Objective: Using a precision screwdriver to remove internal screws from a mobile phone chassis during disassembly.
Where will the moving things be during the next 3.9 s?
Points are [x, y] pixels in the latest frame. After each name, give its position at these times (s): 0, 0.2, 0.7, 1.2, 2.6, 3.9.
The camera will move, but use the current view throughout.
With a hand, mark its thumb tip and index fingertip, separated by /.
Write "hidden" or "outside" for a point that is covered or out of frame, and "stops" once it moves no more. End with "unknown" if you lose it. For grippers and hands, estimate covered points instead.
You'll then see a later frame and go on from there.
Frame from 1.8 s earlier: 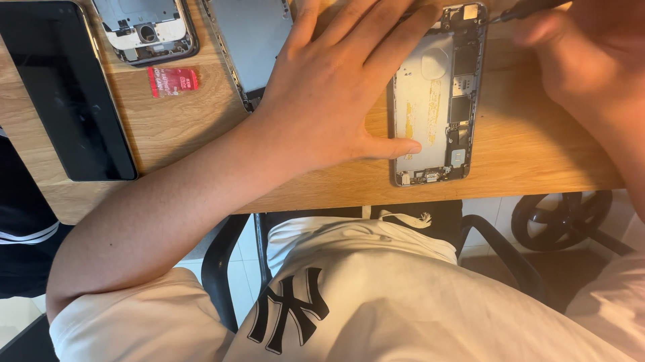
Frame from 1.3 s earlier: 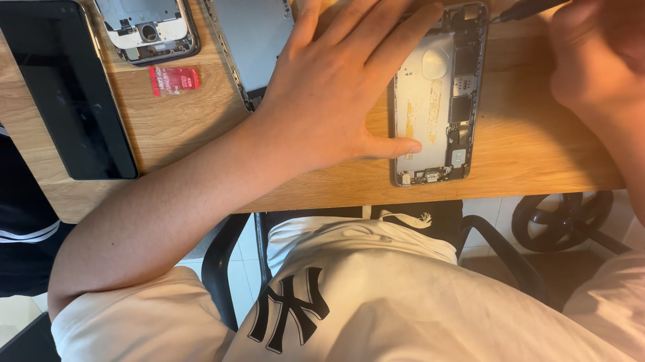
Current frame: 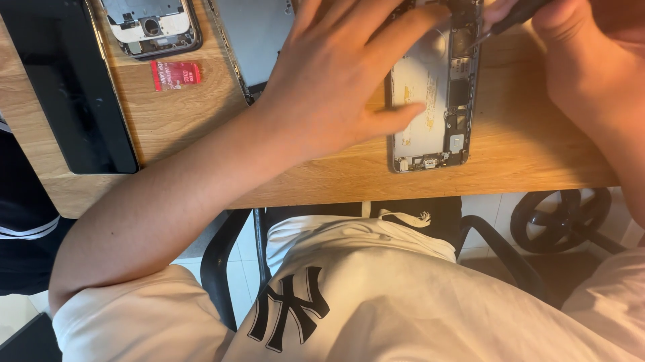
black precision screwdriver: [524, 11] [519, 30] [547, 50] [531, 65] [538, 80] [530, 22]
left hand: [418, 110]/[436, 17] [437, 91]/[421, 66] [406, 53]/[399, 55] [404, 97]/[413, 63] [405, 102]/[422, 56] [402, 89]/[430, 39]
right hand: [557, 2]/[496, 15] [510, 30]/[505, 25] [511, 58]/[503, 58] [489, 84]/[489, 73] [574, 108]/[573, 91] [504, 29]/[506, 26]

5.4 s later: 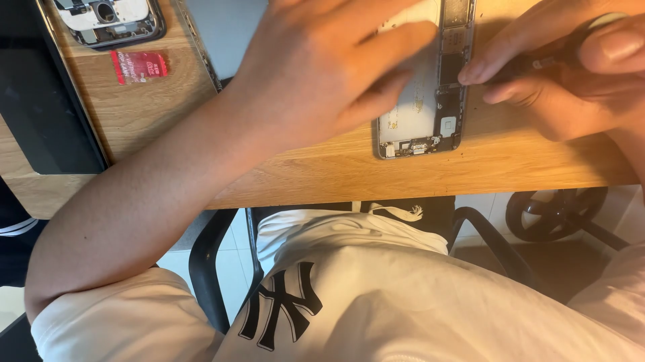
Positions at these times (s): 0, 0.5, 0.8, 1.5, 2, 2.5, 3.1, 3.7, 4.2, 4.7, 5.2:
black precision screwdriver: [539, 60] [553, 83] [559, 69] [539, 77] [540, 56] [541, 12] [529, 80] [520, 111] [525, 112] [520, 111] [535, 56]
left hand: [400, 64]/[416, 41] [403, 98]/[441, 62] [400, 91]/[441, 62] [410, 88]/[448, 63] [399, 78]/[443, 64] [444, 62]/[427, 63] [392, 19]/[367, 42] [434, 116]/[420, 99] [388, 106]/[425, 112] [397, 103]/[429, 110] [406, 104]/[427, 88]
right hand: [475, 81]/[480, 73] [577, 99]/[498, 98] [596, 64]/[510, 90] [574, 92]/[501, 61] [573, 68]/[509, 59] [514, 26]/[504, 14] [514, 81]/[459, 84] [532, 131]/[498, 77] [541, 131]/[496, 105] [543, 147]/[549, 130] [490, 91]/[454, 84]

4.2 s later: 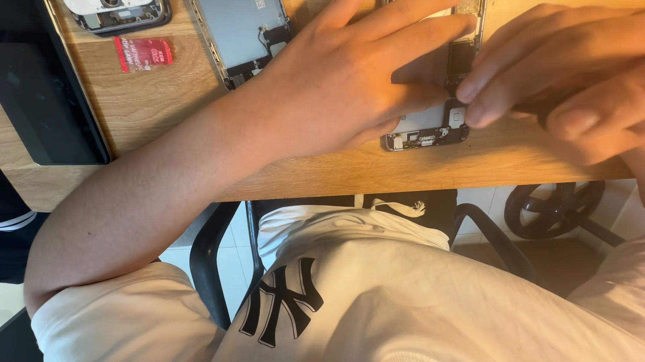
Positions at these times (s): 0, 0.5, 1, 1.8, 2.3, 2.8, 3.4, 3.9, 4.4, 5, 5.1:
black precision screwdriver: [534, 105] [531, 103] [540, 50] [549, 79] [516, 119] [509, 141] [511, 150] [514, 153] [496, 141] [545, 49] [549, 44]
left hand: [395, 100]/[433, 106] [404, 96]/[437, 103] [413, 98]/[435, 81] [411, 31]/[405, 19] [422, 72]/[415, 75] [406, 79]/[423, 74] [409, 80]/[402, 82] [404, 77]/[407, 75] [427, 80]/[420, 75] [441, 93]/[436, 84] [439, 86]/[442, 80]
right hand: [550, 124]/[505, 98] [553, 139]/[561, 121] [494, 85]/[458, 79] [501, 88]/[476, 83] [544, 144]/[465, 125] [540, 176]/[462, 134] [541, 193]/[506, 162] [528, 197]/[529, 189] [525, 185]/[448, 139] [492, 60]/[491, 60] [531, 67]/[508, 49]

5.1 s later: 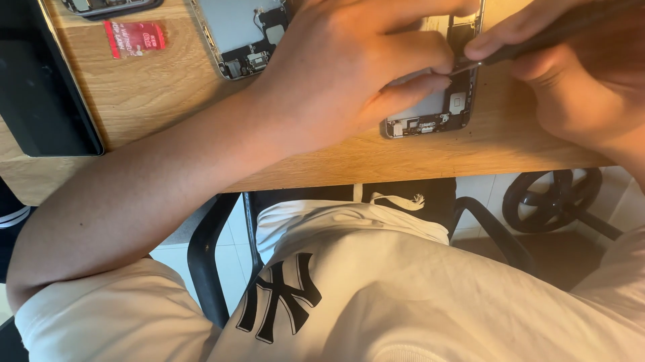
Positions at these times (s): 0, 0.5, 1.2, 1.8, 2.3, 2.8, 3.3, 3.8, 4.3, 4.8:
black precision screwdriver: [549, 33] [508, 108] [508, 139] [506, 134] [512, 139] [515, 99] [547, 24] [513, 106] [493, 120] [505, 155]
left hand: [440, 77]/[442, 70] [400, 37]/[372, 61] [416, 80]/[426, 70] [385, 69]/[416, 79] [394, 74]/[417, 77] [412, 77]/[438, 71] [439, 65]/[428, 67] unknown
right hand: [532, 57]/[508, 40] [482, 125]/[453, 117] [552, 181]/[477, 123] [540, 171]/[459, 131] [542, 176]/[523, 168] [512, 107]/[456, 116] [547, 37]/[499, 39] [478, 130]/[558, 109] [475, 141]/[476, 128] [526, 202]/[505, 193]

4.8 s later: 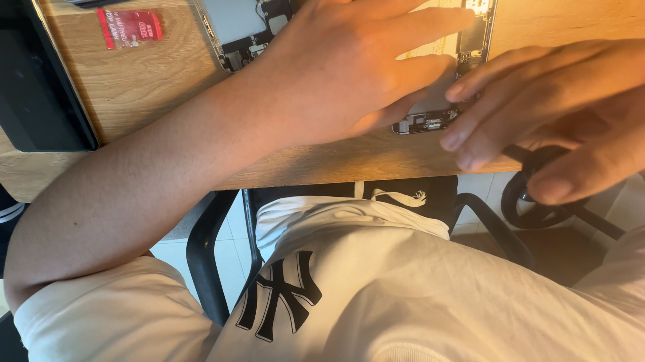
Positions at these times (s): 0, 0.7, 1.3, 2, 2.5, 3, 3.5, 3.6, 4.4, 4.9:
black precision screwdriver: [516, 152] [507, 139] [499, 143] [547, 38] [552, 10] [519, 98] [490, 112] [490, 113] [495, 161] [496, 148]
left hand: [406, 67]/[459, 35] [390, 65]/[416, 76] [404, 59]/[451, 52] [428, 92]/[445, 68] [450, 50]/[435, 56] [426, 41]/[409, 16] [424, 51]/[421, 69] [415, 53]/[424, 66] [408, 49]/[430, 51] [402, 47]/[439, 45]
right hand: [537, 200]/[516, 191] [550, 180]/[484, 124] [541, 188]/[467, 132] [505, 72]/[481, 71] [555, 18]/[500, 23] [494, 122]/[474, 103] [451, 137]/[516, 120] [479, 132]/[456, 113] [513, 214]/[462, 161] [530, 194]/[446, 134]

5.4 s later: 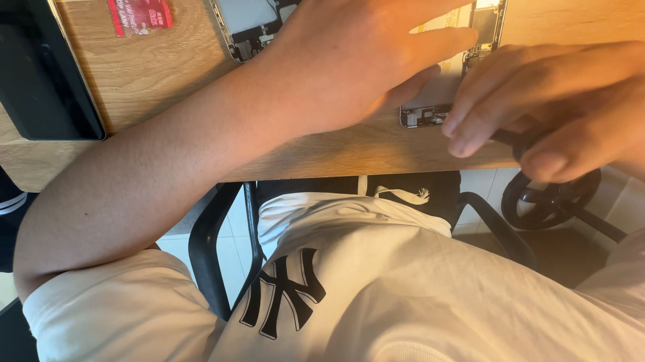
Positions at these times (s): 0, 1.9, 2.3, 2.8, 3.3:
black precision screwdriver: [506, 137] [505, 115] [499, 122] [497, 144] [509, 148]
left hand: [385, 49]/[418, 60] [455, 66]/[464, 21] [431, 55]/[431, 45] [413, 51]/[415, 54] [400, 47]/[418, 54]
right hand: [540, 182]/[525, 175] [527, 137]/[455, 114] [521, 142]/[450, 129] [537, 178]/[481, 123] [542, 190]/[503, 167]

